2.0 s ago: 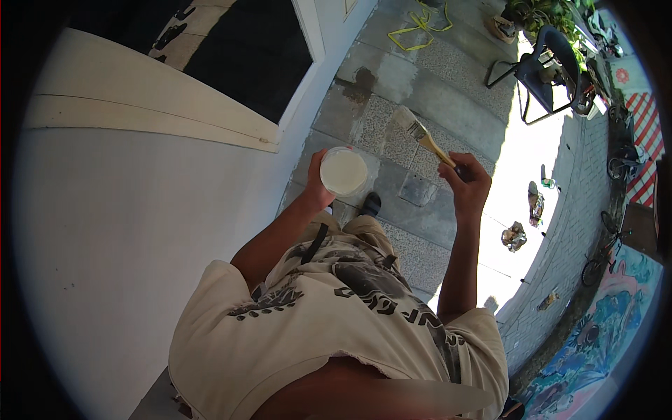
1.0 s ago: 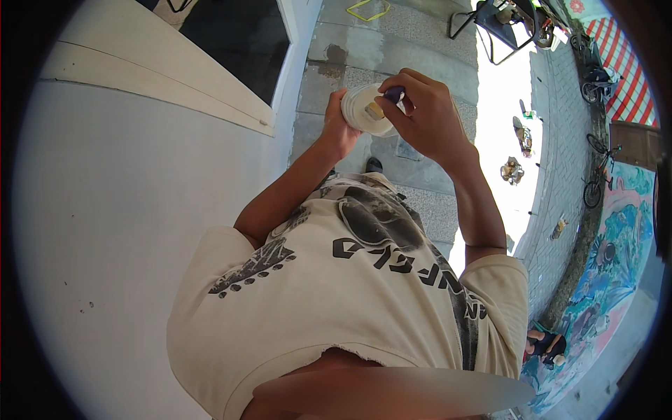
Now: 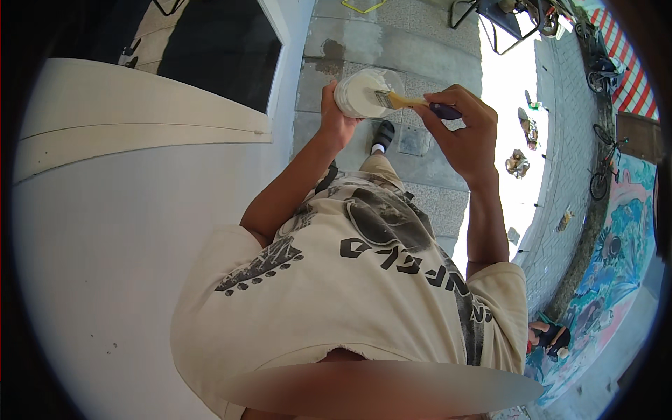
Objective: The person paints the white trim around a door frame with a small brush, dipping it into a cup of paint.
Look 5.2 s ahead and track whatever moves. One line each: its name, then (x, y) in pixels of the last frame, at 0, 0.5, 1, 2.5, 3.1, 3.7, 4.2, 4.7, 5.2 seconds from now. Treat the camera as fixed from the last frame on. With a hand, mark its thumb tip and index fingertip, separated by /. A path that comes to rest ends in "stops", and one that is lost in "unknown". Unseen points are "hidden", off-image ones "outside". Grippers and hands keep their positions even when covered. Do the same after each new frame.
clear plastic cup of white paint: (366, 93) (381, 63) (333, 82) (312, 106) stops
small wooden-handled paintbrush: (407, 102) (441, 41) (368, 37) (299, 68) (299, 69) (295, 64) (301, 57) stops
left hand: (333, 81)/(362, 77) (355, 51)/(373, 46) (313, 69)/(331, 66) (293, 94)/(310, 89) stops
right hand: (420, 110)/(428, 100) (452, 49)/(455, 40) (378, 43)/(371, 42) (307, 69)/(301, 66) (306, 70)/(301, 67) (301, 67)/(297, 64) (306, 59)/(301, 57) stops

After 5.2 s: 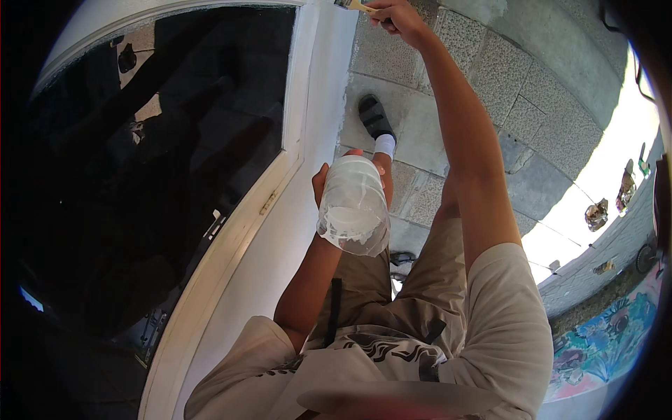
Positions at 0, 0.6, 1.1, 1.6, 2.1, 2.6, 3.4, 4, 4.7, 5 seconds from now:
small wooden-handled paintbrush: (362, 7) (361, 16) (354, 16) (351, 37) (350, 27) (351, 23) (353, 15) (367, 14) (349, 32) (343, 19)
right hand: (372, 15)/(361, 8) (367, 25)/(362, 17) (367, 23)/(357, 12) (364, 41)/(354, 30) (360, 36)/(353, 23) outside (360, 26)/(351, 12) (371, 25)/(367, 12) (362, 42)/(353, 28) (361, 31)/(347, 20)

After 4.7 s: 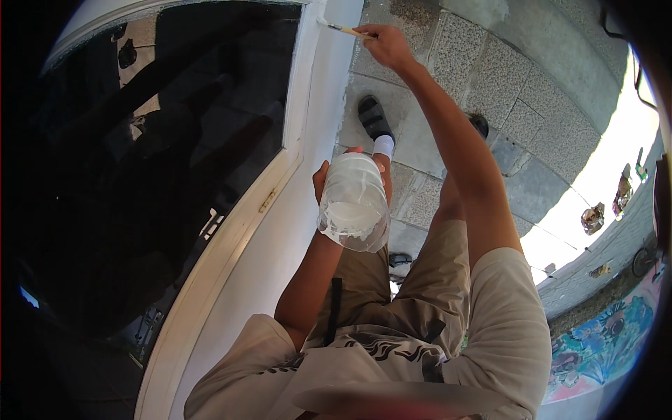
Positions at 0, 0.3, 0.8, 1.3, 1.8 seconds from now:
small wooden-handled paintbrush: (353, 33) (348, 19) (346, 10) (343, 10) (355, 11)
right hand: (366, 42)/(357, 28) (365, 31)/(351, 20) (363, 23)/(347, 13) (352, 25)/(345, 10) (362, 23)/(353, 11)

